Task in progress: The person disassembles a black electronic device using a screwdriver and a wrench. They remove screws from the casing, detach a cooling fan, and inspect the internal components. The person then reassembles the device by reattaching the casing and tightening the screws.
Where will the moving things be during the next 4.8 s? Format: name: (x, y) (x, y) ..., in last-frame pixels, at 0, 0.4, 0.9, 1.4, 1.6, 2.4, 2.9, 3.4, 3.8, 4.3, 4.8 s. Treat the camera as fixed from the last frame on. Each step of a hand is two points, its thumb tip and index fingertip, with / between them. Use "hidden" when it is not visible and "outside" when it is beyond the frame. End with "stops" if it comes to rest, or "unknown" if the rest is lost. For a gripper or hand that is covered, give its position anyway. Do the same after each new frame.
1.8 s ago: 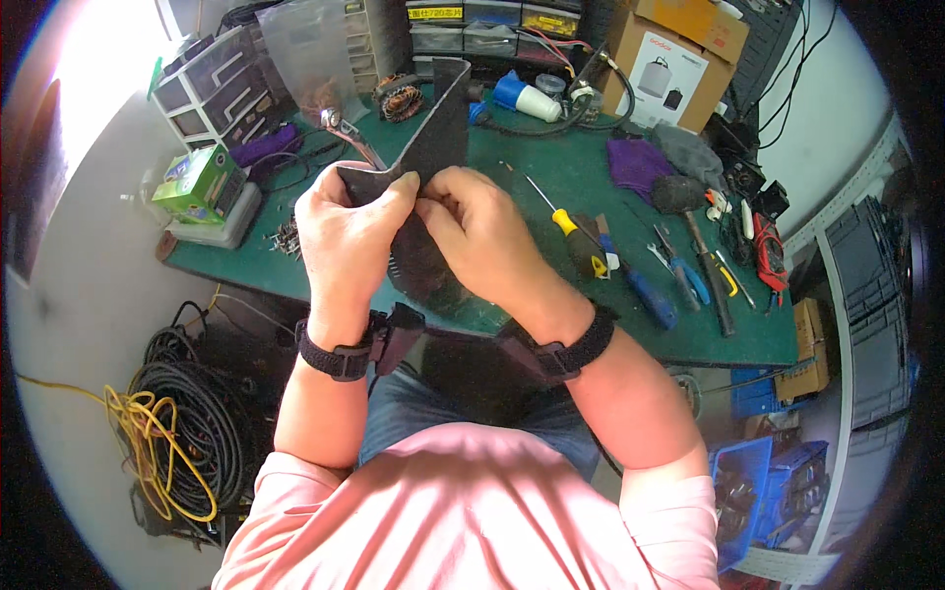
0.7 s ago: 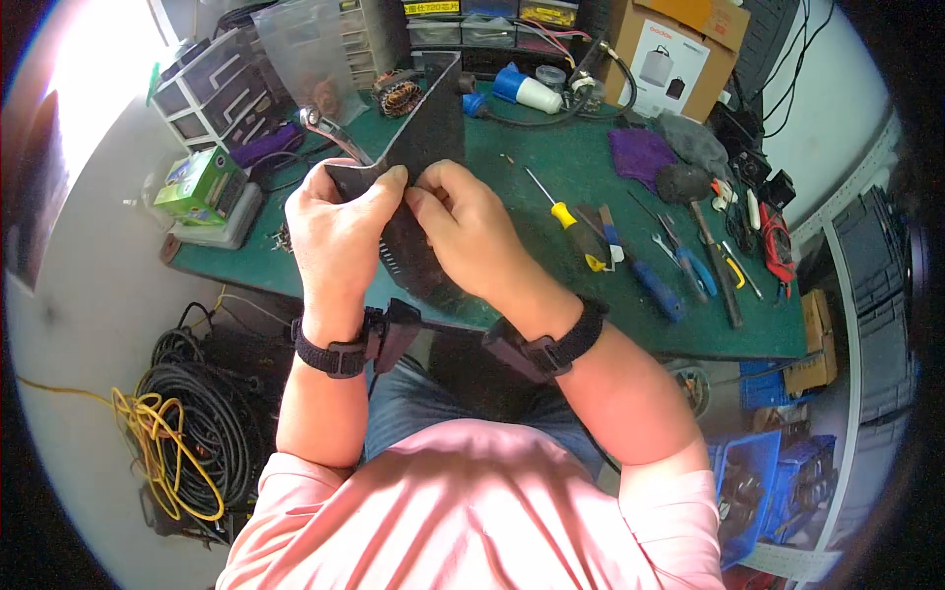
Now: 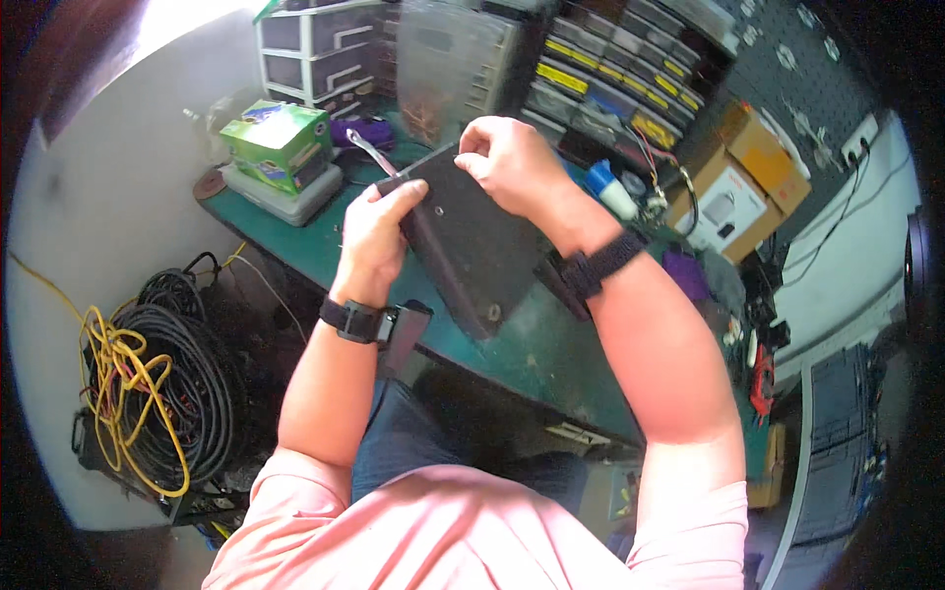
black metal device casing with fan: (470, 240) (457, 246) (456, 242) (451, 244) (459, 234) (474, 224) (630, 279) (592, 350) (584, 355) (597, 357) (596, 359)
silver ring wrench: (378, 158) (383, 173) (375, 181) (380, 158) (377, 99) (592, 319) (689, 363) (654, 414) (649, 419) (651, 427) (693, 456)
left hand: (418, 183)/(420, 181) (416, 191)/(416, 191) (408, 187)/(412, 190) (402, 178)/(410, 177) (398, 177)/(407, 185) (420, 165)/(421, 166) (615, 342)/(612, 319) (602, 449)/(625, 426) (499, 375)/(514, 332) (513, 377)/(529, 352) (509, 380)/(525, 359)
right hand: (460, 155)/(467, 151) (408, 174)/(415, 170) (346, 164)/(376, 180) (353, 139)/(371, 144) (363, 82)/(374, 93) (571, 322)/(580, 316) (665, 351)/(658, 361) (635, 404)/(630, 423) (628, 411)/(626, 427) (643, 422)/(633, 437) (715, 452)/(708, 451)

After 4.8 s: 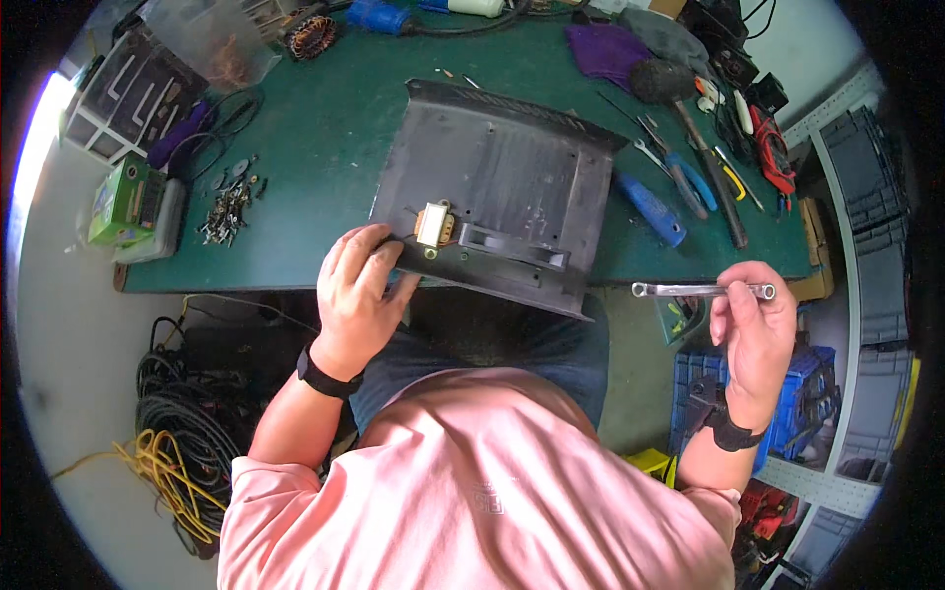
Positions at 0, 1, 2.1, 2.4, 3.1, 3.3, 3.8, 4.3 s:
silver ring wrench: (703, 291) (447, 361) (415, 246) (417, 249) (411, 250) (411, 250) (417, 253) (420, 254)
left hand: (404, 273)/(397, 244) (446, 352)/(466, 373) (404, 250)/(377, 245) (410, 253)/(376, 248) (399, 248)/(374, 248) (399, 248)/(363, 245) (411, 252)/(367, 245) (414, 256)/(364, 243)
right hand: (735, 281)/(724, 278) (446, 422)/(444, 402) (523, 381)/(530, 370) (527, 380)/(535, 372) (531, 383)/(538, 372) (545, 365)/(553, 348) (474, 360)/(460, 311) (466, 308)/(451, 259)

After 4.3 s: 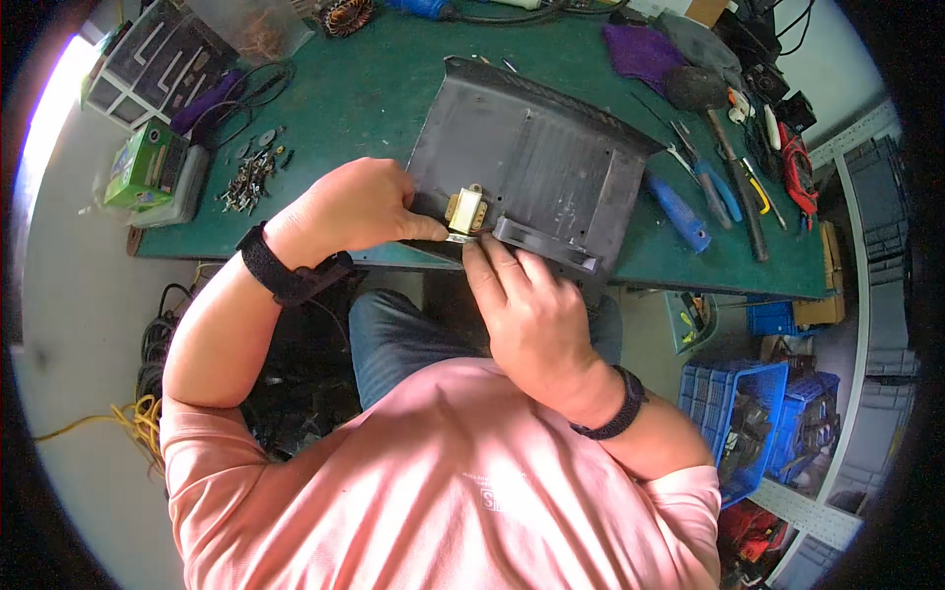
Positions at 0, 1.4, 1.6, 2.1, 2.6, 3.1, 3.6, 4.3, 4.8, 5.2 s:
black metal device casing with fan: (529, 174) (530, 176) (530, 175) (534, 176) (534, 176) (543, 194) (543, 194) (533, 200) (536, 202) (552, 148)
silver ring wrench: (446, 236) (446, 236) (446, 236) (449, 235) (450, 235) (471, 245) (478, 259) (476, 275) (476, 274) hidden
left hand: (439, 238)/(389, 221) (422, 261)/(426, 234) (419, 262)/(423, 240) (427, 260)/(433, 237) (431, 260)/(432, 250) (445, 270)/(453, 249) (450, 291)/(461, 265) (445, 310)/(464, 276) (452, 303)/(463, 274) (440, 229)/(416, 206)
right hand: (489, 294)/(477, 243) (482, 287)/(479, 252) (490, 286)/(480, 249) (489, 283)/(486, 250) (490, 286)/(487, 254) (671, 316)/(677, 301) (686, 322)/(695, 310) (613, 338)/(635, 311) (610, 319)/(626, 298) (743, 246)/(762, 231)

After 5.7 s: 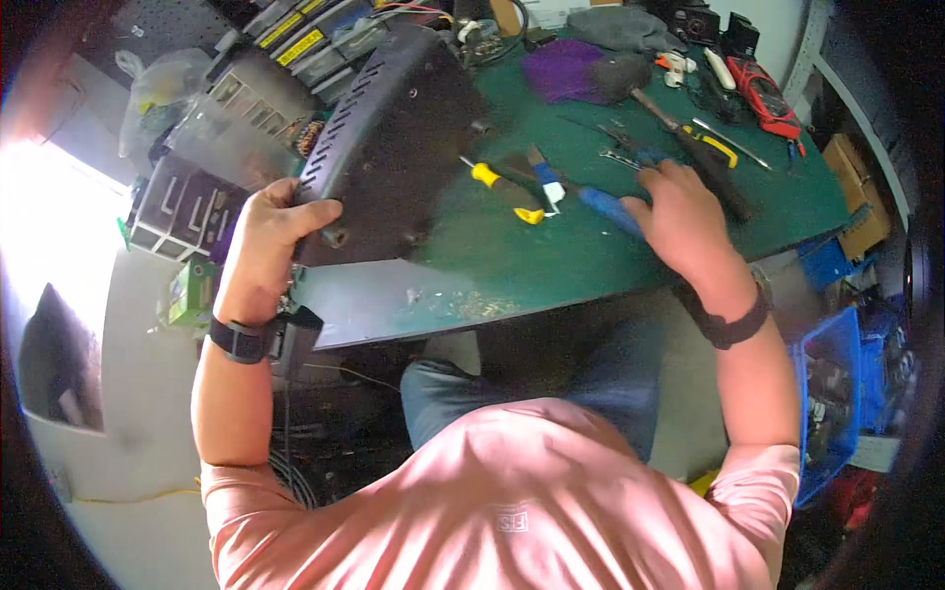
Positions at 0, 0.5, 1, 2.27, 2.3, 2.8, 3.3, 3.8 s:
yellow and black screwdriver: (486, 176) (486, 176) (486, 176) (499, 177) (505, 176) (463, 161) (468, 172) (443, 191)
blue-handled metal file: (594, 199) (618, 198) (625, 103) (586, 192) stops
left hand: (334, 206)/(331, 196) (357, 190)/(353, 184) (345, 167)/(344, 167) (338, 159)/(341, 159) stops
right hand: (634, 208)/(647, 181) (658, 221)/(672, 202) (649, 84)/(657, 66) (540, 190)/(550, 180) (549, 186)/(559, 177) (532, 193)/(533, 168) (529, 205)/(529, 177) (505, 243)/(494, 192)

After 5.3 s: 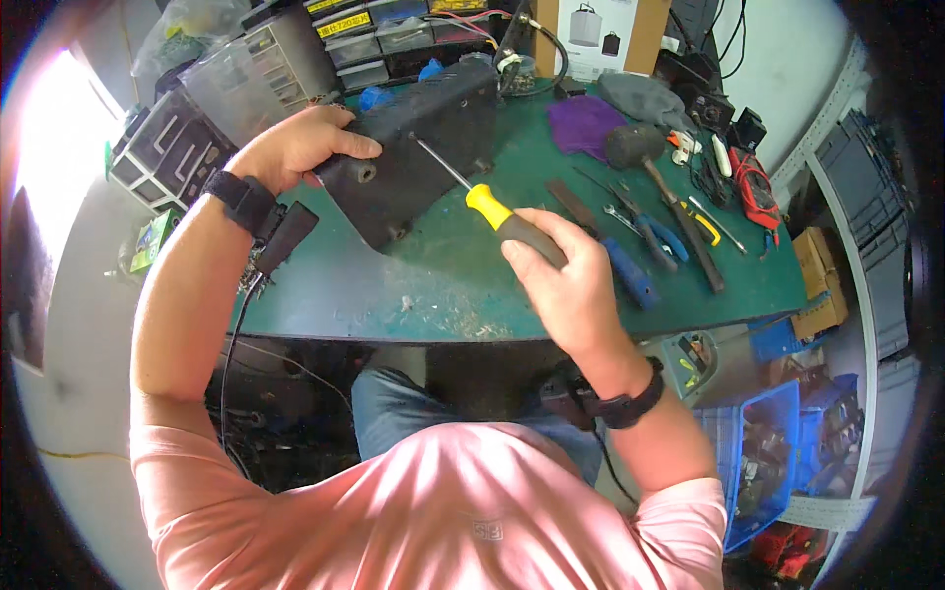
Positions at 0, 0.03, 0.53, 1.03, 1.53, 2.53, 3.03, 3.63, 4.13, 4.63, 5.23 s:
yellow and black screwdriver: (489, 206) (489, 206) (498, 213) (498, 216) (510, 215) (509, 198) (507, 186) (502, 180) (499, 184) (504, 182) (492, 187)
right hand: (512, 248)/(513, 233) (509, 248)/(505, 241) (520, 232)/(502, 242) (508, 248)/(508, 253) (566, 217)/(542, 238) (563, 200)/(534, 223) (581, 187)/(551, 199) (574, 175)/(543, 194) (565, 187)/(537, 196) (556, 187)/(546, 194) (550, 192)/(526, 207)

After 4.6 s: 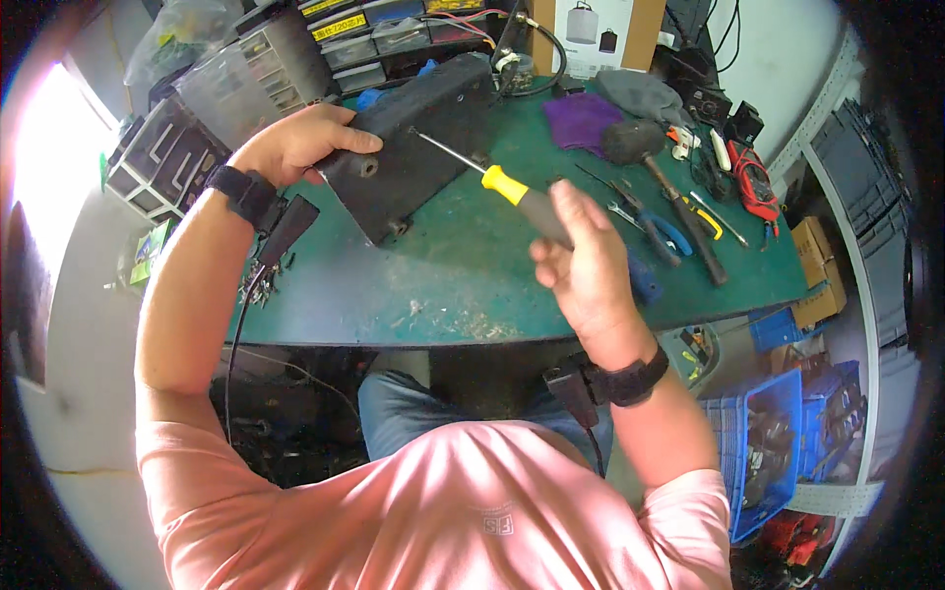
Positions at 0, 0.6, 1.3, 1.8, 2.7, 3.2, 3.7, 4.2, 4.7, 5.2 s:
black metal device casing with fan: (409, 146) (403, 147) (405, 146) (405, 146) (410, 147) (409, 148) (407, 148) (412, 148) (433, 158) (462, 212)
yellow and black screwdriver: (505, 184) (494, 190) (498, 186) (498, 193) (506, 193) (506, 192) (498, 203) (504, 207) (517, 247) (536, 351)
left hand: (377, 144)/(369, 140) (372, 148)/(367, 136) (375, 146)/(367, 138) (374, 149)/(370, 139) (381, 147)/(371, 134) (377, 151)/(371, 141) (377, 155)/(370, 143) (384, 151)/(374, 153) (397, 181)/(378, 171) (409, 300)/(383, 272)
right hand: (558, 187)/(546, 195) (553, 193)/(528, 208) (529, 208)/(541, 190) (534, 224)/(539, 206) (539, 222)/(550, 208) (541, 210)/(552, 202) (547, 223)/(542, 221) (527, 240)/(556, 210) (563, 267)/(546, 267) (553, 386)/(549, 357)

